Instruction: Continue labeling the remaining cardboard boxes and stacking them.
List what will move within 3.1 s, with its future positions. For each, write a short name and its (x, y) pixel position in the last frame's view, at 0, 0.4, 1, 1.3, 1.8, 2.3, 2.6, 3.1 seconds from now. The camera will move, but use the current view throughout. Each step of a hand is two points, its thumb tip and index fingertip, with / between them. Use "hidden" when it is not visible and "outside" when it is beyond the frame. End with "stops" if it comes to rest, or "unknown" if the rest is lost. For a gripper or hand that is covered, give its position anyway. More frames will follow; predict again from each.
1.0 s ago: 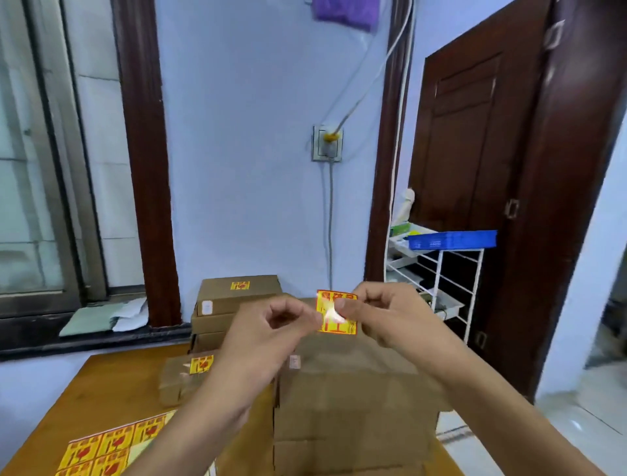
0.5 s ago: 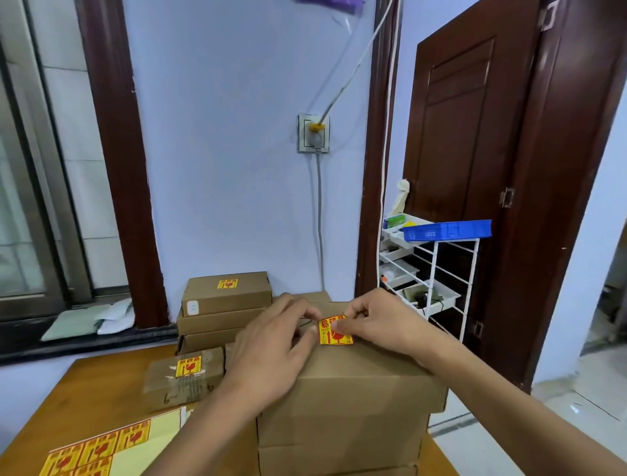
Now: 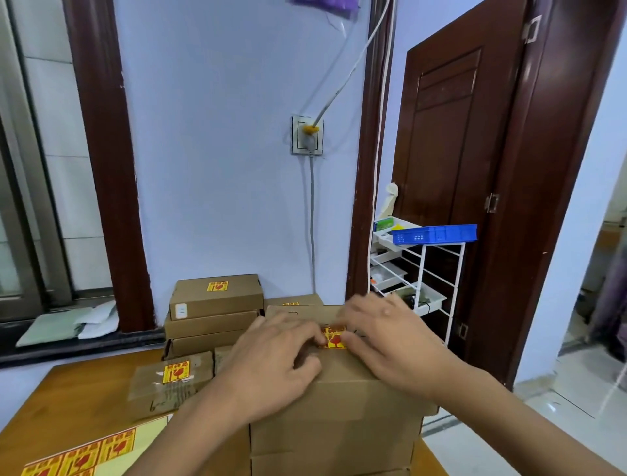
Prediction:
yellow and red fragile sticker: (334, 339) (331, 339) (333, 340) (325, 339) (311, 320) (63, 243) outside (32, 292)
stack of four brown cardboard boxes marked 3-2: (338, 400) (338, 400) (338, 400) (333, 407) (319, 393) (80, 329) outside (39, 348)
left hand: (317, 352)/(324, 343) (341, 388)/(334, 321) (228, 333)/(235, 309) (244, 400)/(274, 397) (216, 392)/(257, 393) outside outside outside
right hand: (339, 335)/(331, 323) (352, 351)/(332, 326) (438, 319)/(414, 312) (399, 378)/(374, 378) (394, 372)/(366, 368) (187, 294)/(161, 297) (59, 289)/(77, 304) (127, 306)/(117, 314)

